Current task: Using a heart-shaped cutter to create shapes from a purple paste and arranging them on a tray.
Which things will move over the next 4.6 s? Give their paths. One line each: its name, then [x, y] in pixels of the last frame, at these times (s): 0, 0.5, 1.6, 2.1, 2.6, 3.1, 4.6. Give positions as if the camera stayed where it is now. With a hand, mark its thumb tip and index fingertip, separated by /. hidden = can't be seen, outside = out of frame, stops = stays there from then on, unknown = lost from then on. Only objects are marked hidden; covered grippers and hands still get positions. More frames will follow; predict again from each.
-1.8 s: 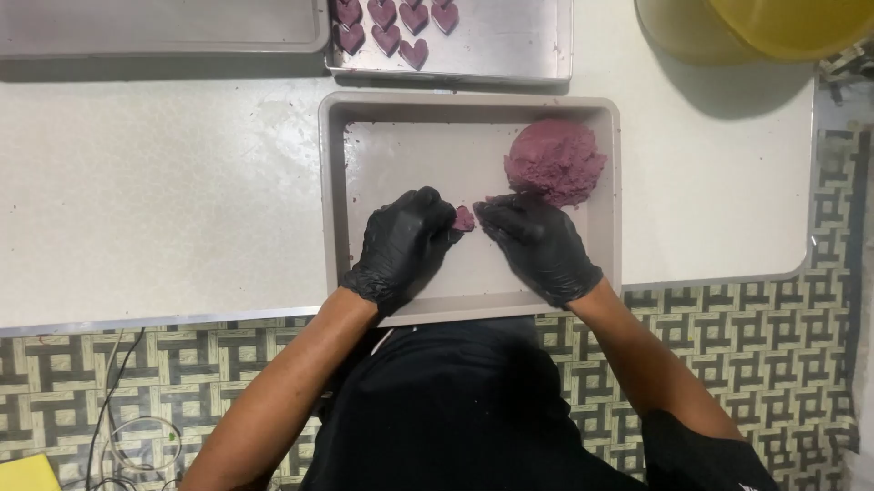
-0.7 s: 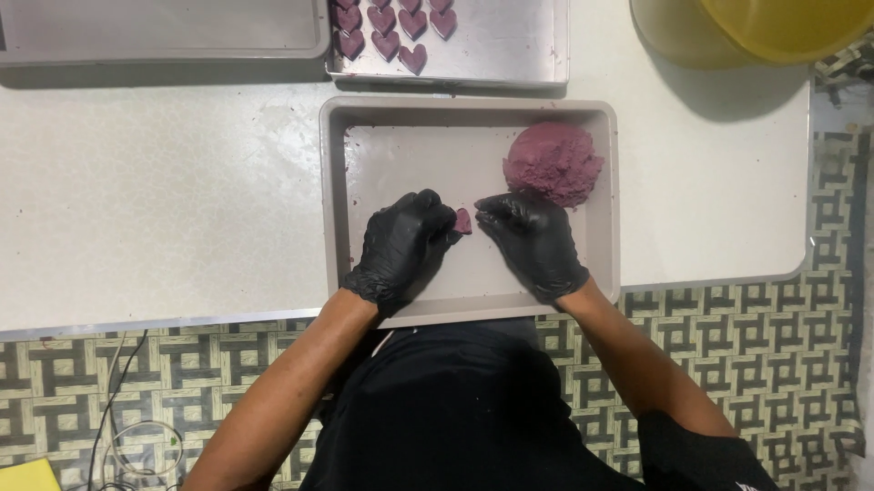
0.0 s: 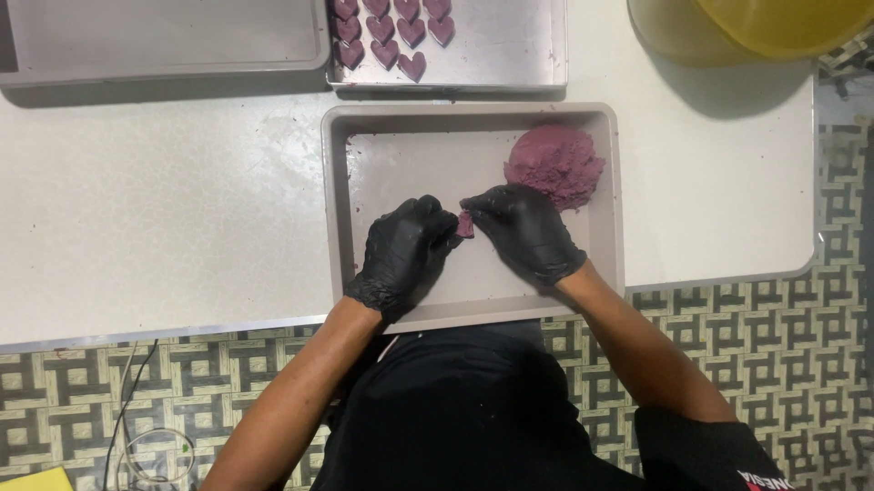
right hand: [471, 213]/[460, 205] [484, 223]/[461, 214] [483, 237]/[465, 226] [476, 235]/[454, 226] [472, 241]/[470, 210] [470, 235]/[461, 209] [481, 233]/[469, 213]

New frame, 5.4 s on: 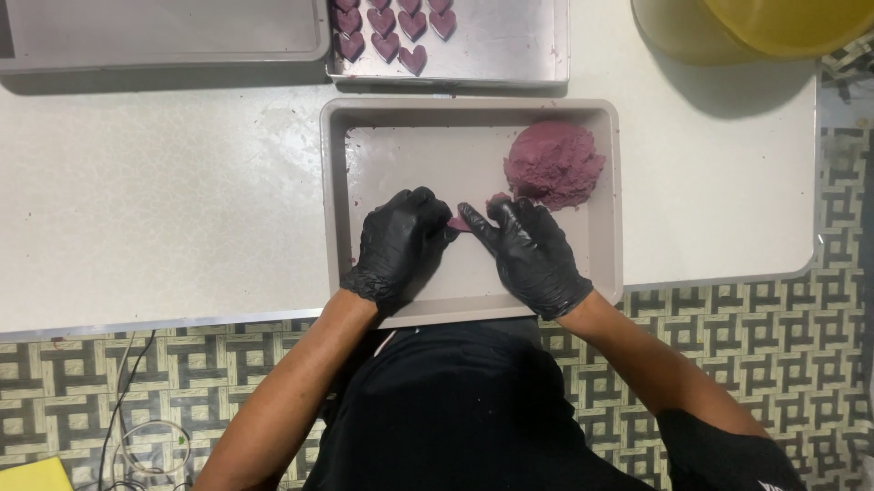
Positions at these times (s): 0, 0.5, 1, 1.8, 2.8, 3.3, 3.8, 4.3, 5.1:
metal heart-shaped cutter: [460, 221] [457, 218] [457, 218] [457, 217] [462, 219] [459, 217] [461, 218] [460, 217] [444, 183]
left hand: [446, 231]/[443, 234] [444, 233]/[442, 225] [446, 234]/[447, 224] [447, 238]/[445, 223] [448, 229]/[449, 228] [443, 229]/[445, 234] [444, 227]/[445, 232] [445, 231]/[448, 231] [445, 190]/[440, 199]
right hand: [502, 235]/[457, 210] [491, 236]/[449, 220] [500, 231]/[455, 209] [490, 233]/[457, 215] [470, 234]/[461, 204] [467, 235]/[465, 224] [468, 233]/[466, 222] [468, 234]/[466, 222] [468, 232]/[470, 168]

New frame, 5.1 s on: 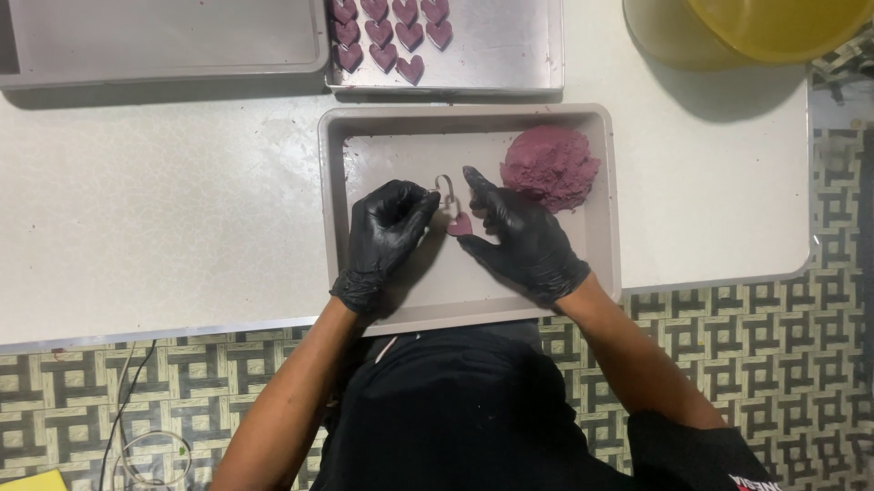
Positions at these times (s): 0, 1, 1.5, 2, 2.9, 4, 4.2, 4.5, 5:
metal heart-shaped cutter: [442, 191] [441, 193] [441, 193] [431, 180] [431, 190] [452, 215] stops
purple paste heart: [460, 225] [460, 225] [458, 240] [460, 201] [434, 65] [442, 64] stops
small lump of purple paste: [499, 206] [499, 206] [499, 206] [499, 206] [499, 206] [497, 204] [491, 219] [498, 228] [482, 212]
left hand: [444, 197]/[438, 207] [434, 195]/[432, 210] [431, 198]/[431, 209] [425, 189]/[423, 204] [424, 198]/[417, 213] [440, 226]/[431, 219] [449, 227]/[434, 228] [449, 232]/[431, 234] [439, 236]/[431, 232]
right hand: [467, 239]/[468, 176] [447, 245]/[452, 191] [453, 248]/[449, 197] [461, 213]/[452, 176] [439, 66]/[443, 55] [519, 243]/[483, 208] [506, 247]/[495, 211] [492, 226]/[493, 215] [472, 222]/[469, 198]

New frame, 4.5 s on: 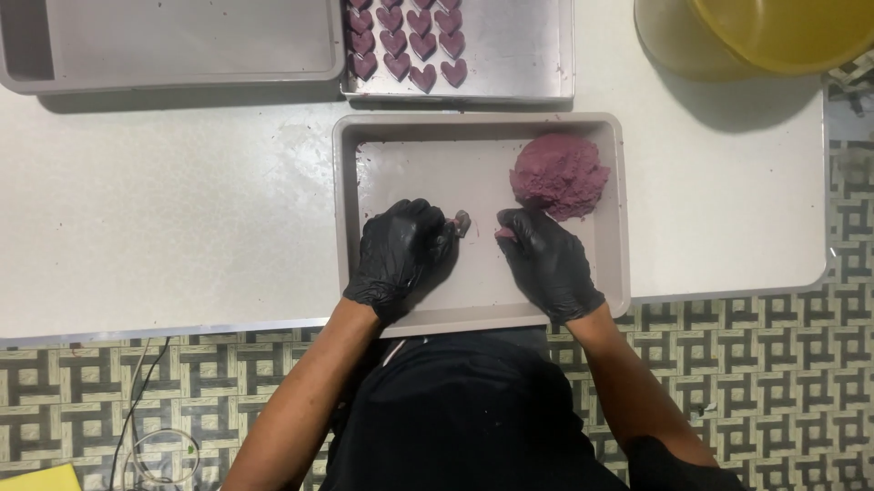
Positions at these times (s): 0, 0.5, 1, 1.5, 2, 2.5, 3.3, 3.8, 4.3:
small lump of purple paste: [505, 235] [489, 218] [482, 217] [460, 221] stops
right hand: [499, 233]/[500, 222] [479, 228]/[476, 205] [476, 226]/[469, 203] [458, 217]/[453, 204] [459, 219]/[454, 210] [464, 222]/[462, 208] [469, 236]/[462, 223] [464, 230]/[459, 222] [463, 232]/[464, 231]

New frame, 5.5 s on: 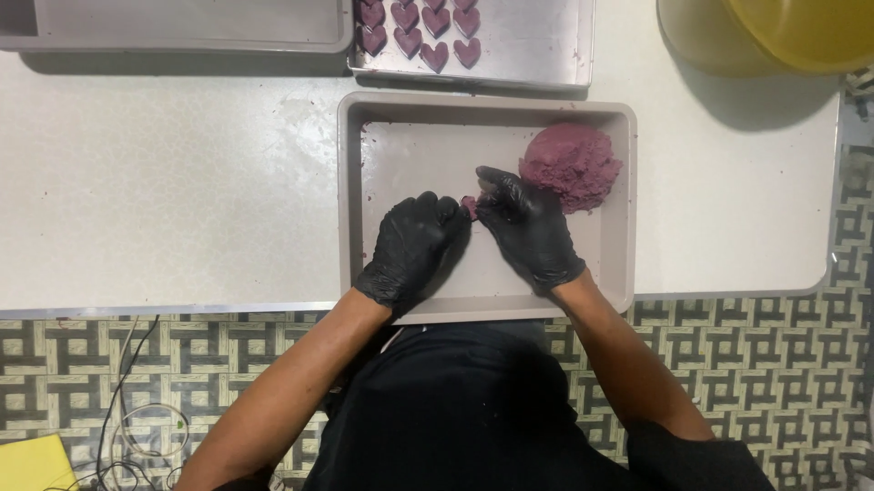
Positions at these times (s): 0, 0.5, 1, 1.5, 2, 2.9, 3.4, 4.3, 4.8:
left hand: [444, 229]/[452, 227] [452, 248]/[457, 224] [457, 259]/[460, 215] [447, 254]/[460, 224] [460, 256]/[465, 234] [451, 250]/[463, 229] stops
right hand: [474, 207]/[472, 167] [491, 228]/[478, 206] [485, 220]/[471, 196] [505, 222]/[512, 161] [480, 203]/[471, 155] [495, 205]/[483, 168] [489, 230]/[464, 201] [483, 244]/[458, 218] [490, 232]/[463, 208]

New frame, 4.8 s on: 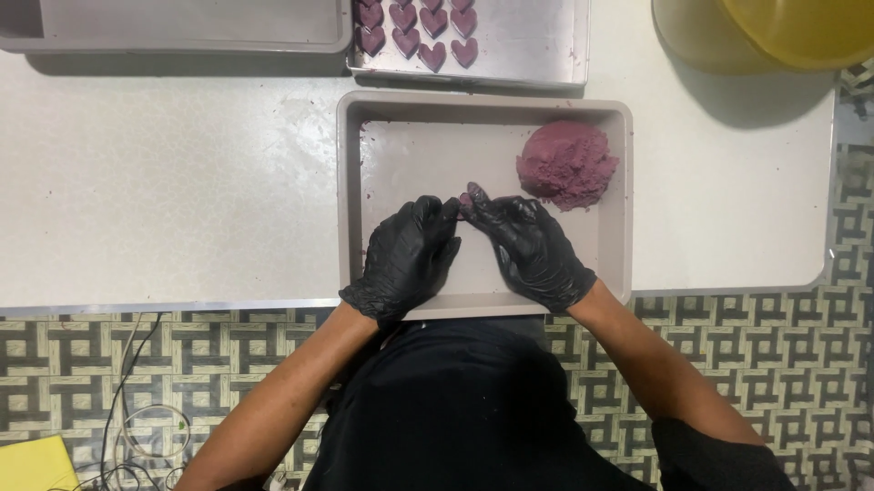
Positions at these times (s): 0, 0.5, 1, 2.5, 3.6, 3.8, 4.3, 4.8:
left hand: [449, 242]/[459, 206] [452, 240]/[468, 213] [459, 224]/[455, 221] [458, 229]/[453, 198] [457, 229]/[461, 189] [460, 216]/[463, 194] [456, 213]/[457, 212] [455, 209]/[451, 216]
right hand: [488, 226]/[461, 202] [536, 191]/[556, 166] [536, 186]/[547, 192] [479, 199]/[473, 188] [479, 206]/[497, 200] [483, 223]/[492, 207] [480, 213]/[479, 199] [477, 227]/[474, 212]

